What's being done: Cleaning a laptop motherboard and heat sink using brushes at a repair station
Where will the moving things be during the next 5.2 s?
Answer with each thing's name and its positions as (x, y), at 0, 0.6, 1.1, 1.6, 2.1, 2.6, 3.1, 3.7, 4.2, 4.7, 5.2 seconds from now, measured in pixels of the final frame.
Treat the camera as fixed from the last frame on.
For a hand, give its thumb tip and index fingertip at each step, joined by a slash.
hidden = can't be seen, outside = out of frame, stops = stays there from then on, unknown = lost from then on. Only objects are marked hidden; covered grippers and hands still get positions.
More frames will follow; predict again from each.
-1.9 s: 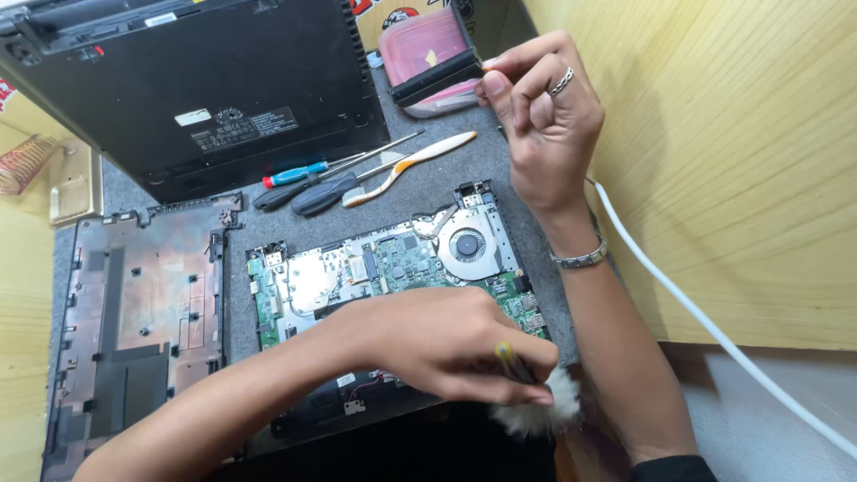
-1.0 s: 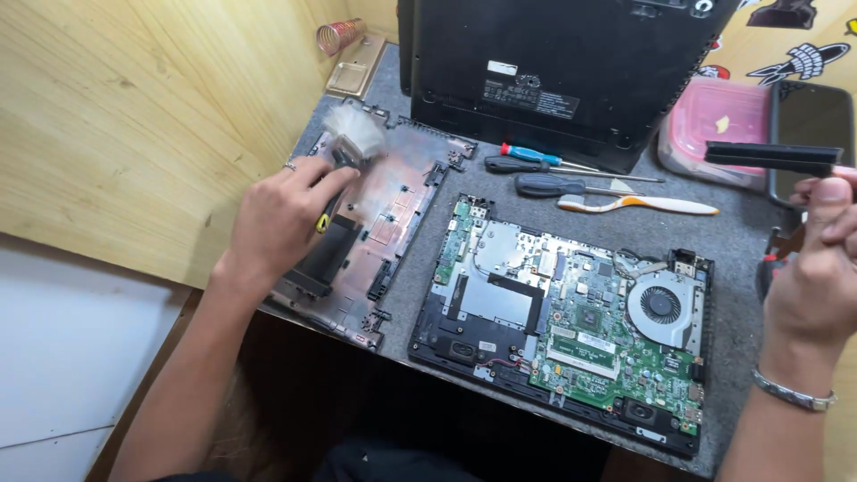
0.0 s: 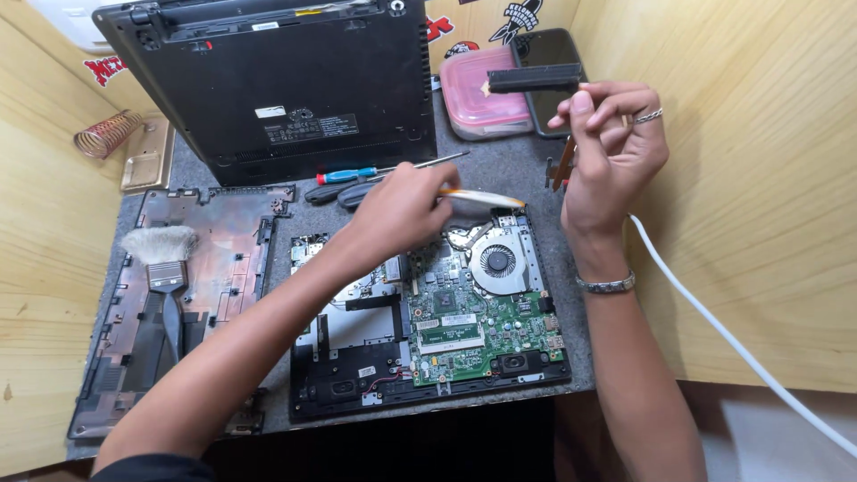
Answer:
orange and white toothbrush: (462, 195) (505, 249) (489, 239) (483, 251) (480, 265) (472, 244) (465, 229) (455, 248) (373, 295) (383, 305) (386, 324)
heat sink with black fins and copper pipe: (562, 79) (549, 87) (555, 83) (538, 89) (536, 89) (534, 90) (537, 88) (539, 86) (528, 94) (523, 97) (520, 99)
left hand: (440, 202)/(451, 195) (451, 280)/(496, 256) (457, 255)/(477, 247) (424, 271)/(474, 252) (437, 271)/(469, 268) (431, 259)/(462, 245) (429, 247)/(454, 228) (412, 261)/(444, 254) (339, 323)/(360, 295) (353, 325)/(367, 312) (355, 348)/(374, 328)
right hand: (581, 93)/(594, 123) (567, 100)/(580, 120) (572, 98)/(583, 118) (555, 101)/(566, 121) (553, 103)/(564, 121) (551, 104)/(562, 121) (556, 101)/(564, 120) (557, 100)/(570, 118) (547, 104)/(560, 124) (542, 107)/(557, 127) (537, 108)/(553, 127)

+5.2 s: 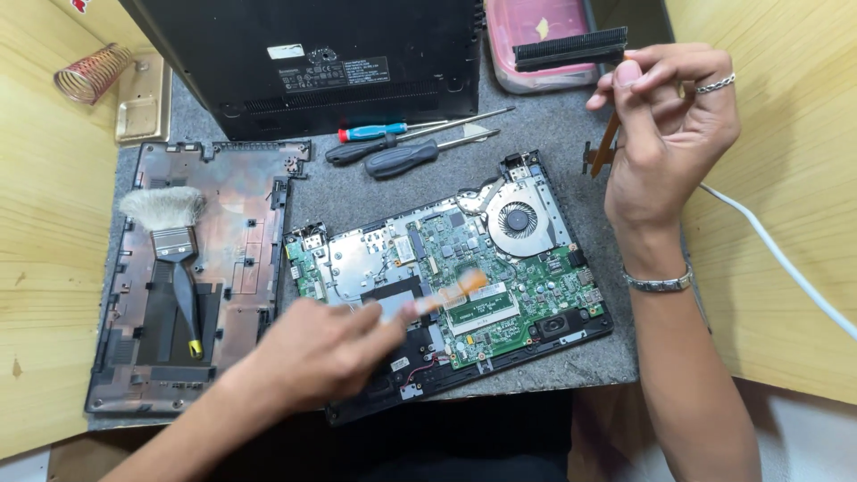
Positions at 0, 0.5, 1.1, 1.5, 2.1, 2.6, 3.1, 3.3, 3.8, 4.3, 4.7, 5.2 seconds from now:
orange and white toothbrush: (419, 307) (429, 326) (416, 269) (439, 316) (405, 276) (399, 276) (404, 287) (400, 271) (408, 267) (416, 267) (448, 297) (441, 291)
heat sink with black fins and copper pipe: (605, 47) (601, 49) (595, 54) (598, 51) (597, 51) (591, 53) (581, 60) (575, 63) (577, 65) (575, 68) (580, 63) (585, 65)
left hand: (385, 330)/(405, 310) (393, 350)/(413, 327) (381, 295)/(403, 267) (397, 336)/(427, 313) (366, 305)/(393, 277) (371, 301)/(393, 279) (371, 310)/(394, 294) (363, 302)/(391, 270) (374, 298)/(397, 270) (382, 297)/(410, 265) (404, 312)/(448, 291) (405, 312)/(437, 283)
right hand: (626, 59)/(646, 85) (618, 62)/(642, 87) (616, 68)/(632, 95) (621, 65)/(634, 93) (617, 65)/(632, 91) (610, 66)/(623, 93) (604, 70)/(611, 95) (599, 73)/(606, 98) (600, 76)/(607, 100) stops

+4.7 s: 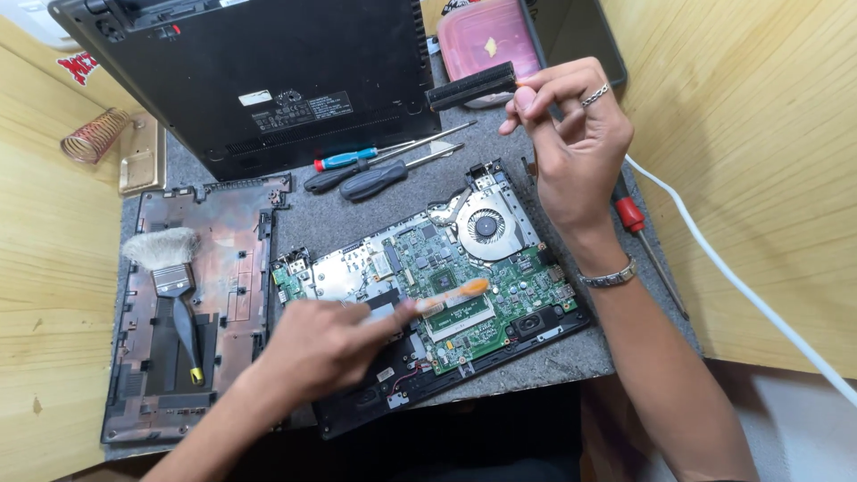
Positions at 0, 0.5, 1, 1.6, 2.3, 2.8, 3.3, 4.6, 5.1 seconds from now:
orange and white toothbrush: (422, 305) (415, 300) (400, 306) (385, 290) (373, 292) (395, 313) (372, 295) (358, 319) (372, 294)
heat sink with black fins and copper pipe: (499, 79) (503, 80) (502, 80) (501, 78) (495, 84) (488, 87) (485, 88) (500, 138) (499, 147)
left hand: (383, 324)/(419, 300) (383, 324)/(409, 294) (362, 330)/(393, 306) (365, 326)/(384, 295) (347, 323)/(367, 290) (354, 333)/(386, 317) (348, 325)/(369, 288) (333, 322)/(342, 301) (339, 316)/(360, 289)
right hand: (520, 88)/(529, 111) (521, 91)/(531, 112) (523, 90)/(532, 113) (523, 88)/(532, 110) (517, 92)/(526, 118) (511, 93)/(522, 118) (507, 91)/(517, 118) (489, 119)/(505, 120) (478, 117)/(496, 120)

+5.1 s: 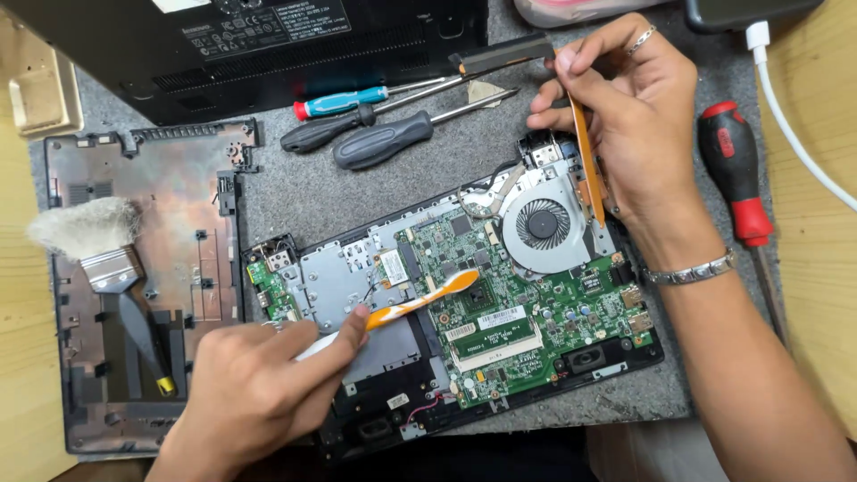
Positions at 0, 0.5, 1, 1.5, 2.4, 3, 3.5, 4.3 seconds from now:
orange and white toothbrush: (382, 316) (392, 328) (395, 329) (396, 314) (359, 294) (354, 304) (360, 305) (362, 309)
heat sink with black fins and copper pipe: (578, 114) (579, 116) (577, 117) (581, 121) (581, 110) (579, 110) (587, 132) (549, 163)
left hand: (338, 344)/(367, 315) (354, 361)/(373, 336) (366, 361)/(384, 332) (368, 348)/(376, 324) (335, 346)/(346, 329) (339, 349)/(345, 328) (343, 355)/(349, 334) (346, 355)/(351, 336)
right hand: (552, 62)/(581, 69) (555, 61)/(581, 67) (556, 66)/(580, 74) (556, 68)/(577, 73) (562, 65)/(588, 71) (562, 60)/(586, 65) (572, 82)/(603, 72) (522, 124)/(538, 94)

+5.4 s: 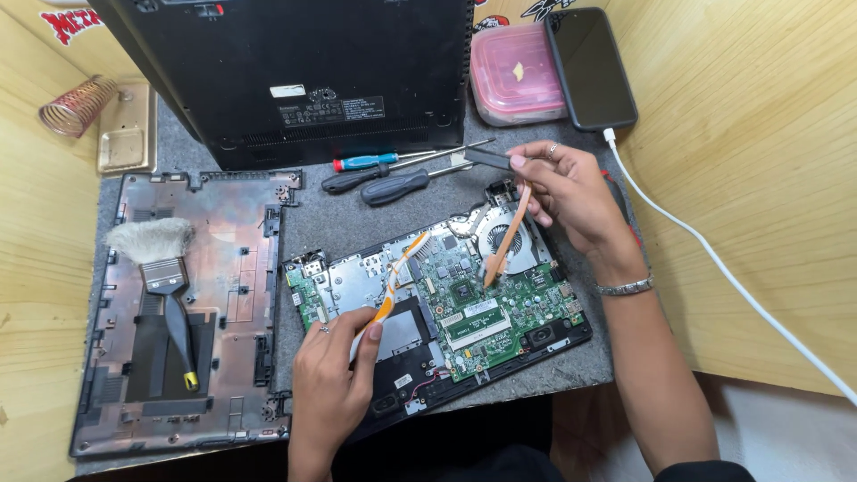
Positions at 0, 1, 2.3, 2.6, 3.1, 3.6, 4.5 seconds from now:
orange and white toothbrush: (387, 300) (388, 302) (389, 300) (388, 302) (385, 302) (385, 301) (516, 270)
heat sink with black fins and copper pipe: (524, 201) (606, 286) (543, 279) (540, 280) (536, 278) (539, 276) (544, 283)
left hand: (374, 330)/(376, 324) (374, 333)/(376, 327) (375, 333)/(375, 327) (375, 333)/(373, 326) (372, 333)/(373, 326) (374, 332)/(374, 325) (487, 271)/(493, 274)
right hand: (513, 164)/(509, 160) (621, 257)/(624, 246) (560, 254)/(568, 244) (555, 255)/(563, 248) (553, 253)/(563, 239) (557, 266)/(555, 243) (554, 286)/(577, 242)

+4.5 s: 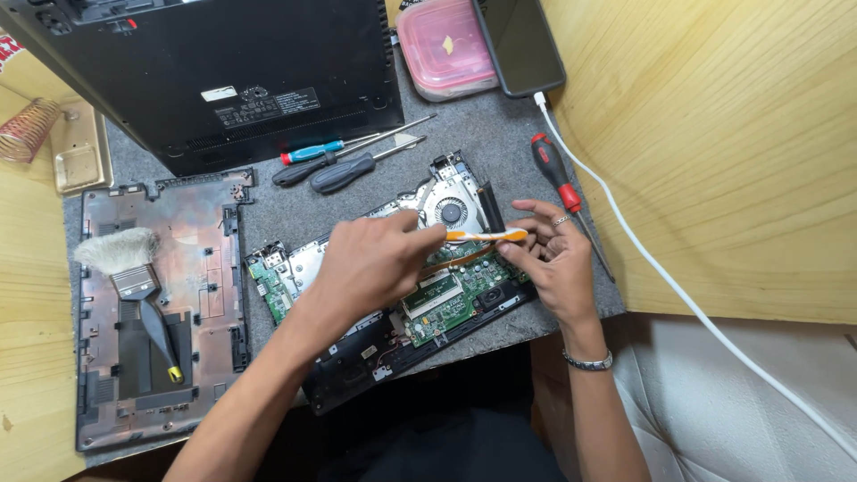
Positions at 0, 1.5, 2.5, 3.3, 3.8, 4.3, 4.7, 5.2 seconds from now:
orange and white toothbrush: (453, 236) (389, 275) (416, 287) (345, 258) (392, 287) (405, 306) (345, 265) (350, 286)
heat sink with black fins and copper pipe: (489, 245) (473, 256) (467, 248) (442, 260) (456, 253) (455, 258) (449, 269) (431, 252)
left hand: (425, 240)/(433, 242) (380, 298)/(383, 287) (367, 291)/(402, 278) (290, 255)/(326, 253) (345, 291)/(370, 285) (341, 312)/(386, 302) (306, 279)/(326, 273) (314, 295)/(331, 285)
right hand: (497, 247)/(516, 204) (483, 241)/(489, 229) (459, 261)/(474, 242) (431, 275)/(444, 248) (449, 282)/(466, 252) (442, 279)/(465, 255) (433, 281)/(451, 256) (427, 281)/(445, 255)

